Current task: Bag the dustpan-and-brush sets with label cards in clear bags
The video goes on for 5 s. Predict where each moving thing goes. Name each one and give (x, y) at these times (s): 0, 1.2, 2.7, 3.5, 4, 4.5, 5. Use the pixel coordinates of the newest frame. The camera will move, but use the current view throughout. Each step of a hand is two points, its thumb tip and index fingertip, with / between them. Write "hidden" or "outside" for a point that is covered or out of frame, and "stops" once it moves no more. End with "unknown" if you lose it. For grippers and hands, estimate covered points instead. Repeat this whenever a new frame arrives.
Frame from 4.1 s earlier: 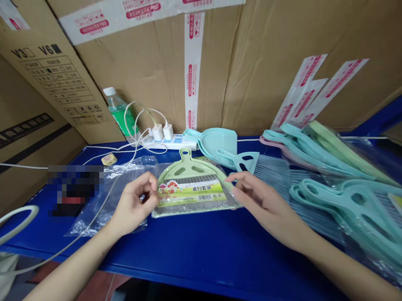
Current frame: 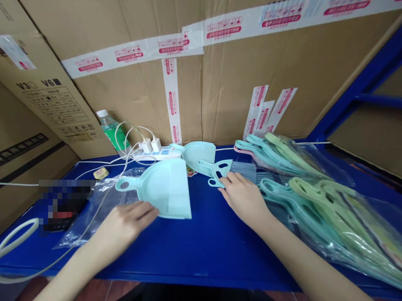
teal dustpan: (163, 188) (177, 217) (179, 220) (177, 216) stops
teal hand brush: (229, 171) (197, 179) (180, 217) stops
left hand: (149, 212)/(160, 215) (160, 196)/(162, 175) (160, 209)/(166, 202) (152, 201)/(156, 208) (156, 206)/(159, 214) stops
right hand: (223, 185)/(221, 186) (201, 198)/(201, 204) (185, 231)/(175, 197) (184, 231)/(176, 198) (185, 228)/(176, 196) stops

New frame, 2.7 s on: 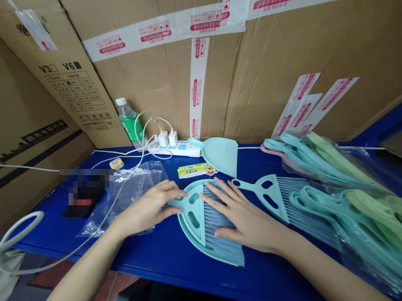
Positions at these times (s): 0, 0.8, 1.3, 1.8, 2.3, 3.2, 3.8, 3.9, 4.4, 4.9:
left hand: (183, 208)/(189, 201) (175, 199)/(177, 206) (179, 204)/(180, 213) (180, 205)/(178, 216) (181, 206)/(180, 215) (184, 206)/(180, 217) (184, 208)/(180, 218) (184, 208)/(179, 218) (179, 202)/(180, 205) (180, 204)/(177, 211)
right hand: (210, 234)/(197, 196) (210, 234)/(197, 197) (210, 231)/(198, 195) (209, 229)/(197, 194) (211, 230)/(198, 194) (209, 246)/(201, 198) (204, 247)/(193, 203) (205, 247)/(193, 203) (214, 248)/(197, 203) (214, 237)/(200, 201)

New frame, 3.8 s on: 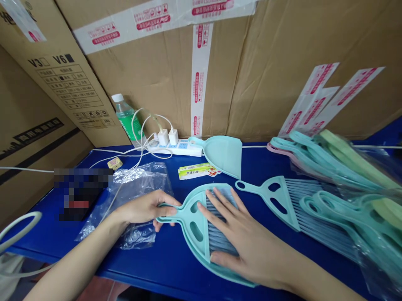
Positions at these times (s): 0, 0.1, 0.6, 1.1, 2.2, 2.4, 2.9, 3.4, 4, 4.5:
teal dustpan: (212, 231) (213, 232) (213, 232) (213, 233) (212, 231) (209, 234) (207, 239) stops
teal hand brush: (208, 226) (208, 226) (208, 226) (208, 226) (207, 226) (205, 229) (203, 235) stops
yellow-green label card: (198, 171) (198, 171) (198, 171) (198, 171) (198, 171) (198, 171) (201, 169) (202, 174) (207, 198) (217, 230)
left hand: (184, 214)/(180, 224) (184, 214)/(179, 224) (179, 207)/(180, 209) (179, 209)/(177, 216) (175, 202)/(171, 209) (175, 200)/(175, 206) (187, 178)/(191, 172) (184, 180)/(190, 180) (181, 187)/(187, 188) (198, 203)/(204, 204)
right hand: (206, 257)/(194, 207) (207, 257)/(194, 207) (217, 258)/(199, 207) (217, 246)/(202, 205) (218, 254)/(202, 200) (215, 259)/(200, 202) (213, 252)/(199, 204) (215, 239)/(203, 204) (227, 201)/(212, 183) (222, 249)/(199, 225)

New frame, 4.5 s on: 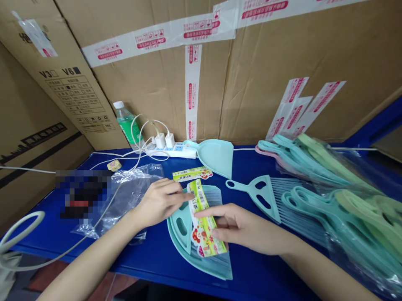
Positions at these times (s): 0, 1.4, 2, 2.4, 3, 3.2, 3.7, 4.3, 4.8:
yellow-green label card: (204, 219) (212, 230) (211, 231) (211, 230) stops
clear plastic bag: (121, 201) (121, 201) (121, 201) (121, 201) (121, 201) (121, 201) (121, 201) (126, 212) (126, 214)
left hand: (188, 197)/(195, 198) (197, 217)/(210, 212) (193, 211)/(204, 209) (189, 213)/(199, 210) (143, 204)/(150, 191) (141, 207)/(148, 196) (133, 202)/(137, 189) (143, 207)/(148, 205) (146, 203)/(151, 207)
right hand: (207, 233)/(190, 218) (213, 220)/(203, 214) (205, 261)/(198, 201) (204, 261)/(200, 196) (202, 258)/(198, 196) (201, 254)/(199, 195) (202, 242)/(198, 195) (203, 231)/(199, 195) (204, 231)/(199, 196)

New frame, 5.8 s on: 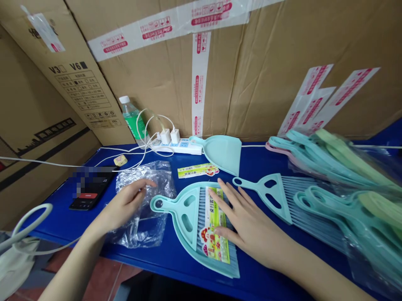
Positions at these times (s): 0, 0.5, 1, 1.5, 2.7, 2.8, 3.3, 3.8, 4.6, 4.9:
teal dustpan: (202, 227) (202, 227) (202, 226) (201, 230) (211, 219) (212, 220) (213, 219) (211, 213) (214, 216) (214, 218)
teal hand brush: (198, 220) (198, 220) (197, 220) (196, 222) (204, 211) (204, 212) (204, 211) (203, 205) (203, 208) (203, 211)
yellow-green label card: (216, 225) (216, 225) (215, 225) (213, 229) (219, 213) (219, 213) (221, 212) (220, 207) (221, 211) (221, 213)
clear plastic bag: (138, 207) (144, 210) (144, 211) (144, 211) (155, 200) (156, 201) (159, 204) (160, 202) (158, 205) (159, 206)
left hand: (148, 190)/(155, 188) (161, 194)/(167, 188) (172, 206)/(174, 197) (169, 201)/(175, 204) (177, 187)/(186, 181) (167, 178)/(173, 173) (157, 177)/(158, 177) (163, 181)/(165, 173) (166, 181)/(168, 181) (168, 183)/(170, 185)
right hand: (209, 226)/(205, 191) (211, 225)/(205, 190) (212, 217)/(210, 187) (217, 203)/(208, 177) (223, 191)/(215, 176) (223, 191)/(215, 176) (224, 189)/(217, 175) (225, 187)/(219, 173) (222, 190)/(216, 174) (220, 193)/(215, 180)

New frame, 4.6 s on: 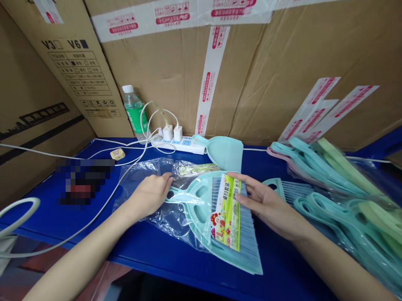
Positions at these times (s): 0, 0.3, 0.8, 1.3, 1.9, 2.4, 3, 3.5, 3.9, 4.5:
teal dustpan: (219, 217) (220, 220) (218, 222) (220, 218) (216, 220) (218, 220) (205, 215) (191, 210) (189, 209) (195, 215)
teal hand brush: (212, 210) (212, 212) (212, 214) (213, 212) (210, 213) (212, 213) (201, 210) (189, 205) (188, 205) (193, 210)
yellow-green label card: (227, 212) (227, 215) (226, 218) (228, 214) (226, 218) (227, 218) (216, 214) (203, 208) (202, 208) (208, 214)
clear plastic bag: (165, 205) (165, 205) (165, 206) (166, 204) (165, 204) (166, 204) (173, 207) (179, 209) (181, 209) (188, 216)
left hand: (170, 179)/(169, 179) (171, 181)/(172, 183) (170, 184)/(172, 182) (171, 179)/(171, 181) (174, 185)/(173, 182) (163, 201)/(170, 196) (168, 202)/(171, 193) (157, 194)/(166, 187) (156, 193)/(166, 186) (171, 202)/(174, 198)
right hand: (233, 192)/(222, 175) (230, 195)/(221, 181) (229, 199)/(218, 186) (233, 194)/(223, 180) (233, 196)/(220, 183) (230, 195)/(227, 188) (230, 194)/(234, 191) (230, 196)/(232, 193) (231, 197)/(233, 194) (234, 201)/(237, 207)

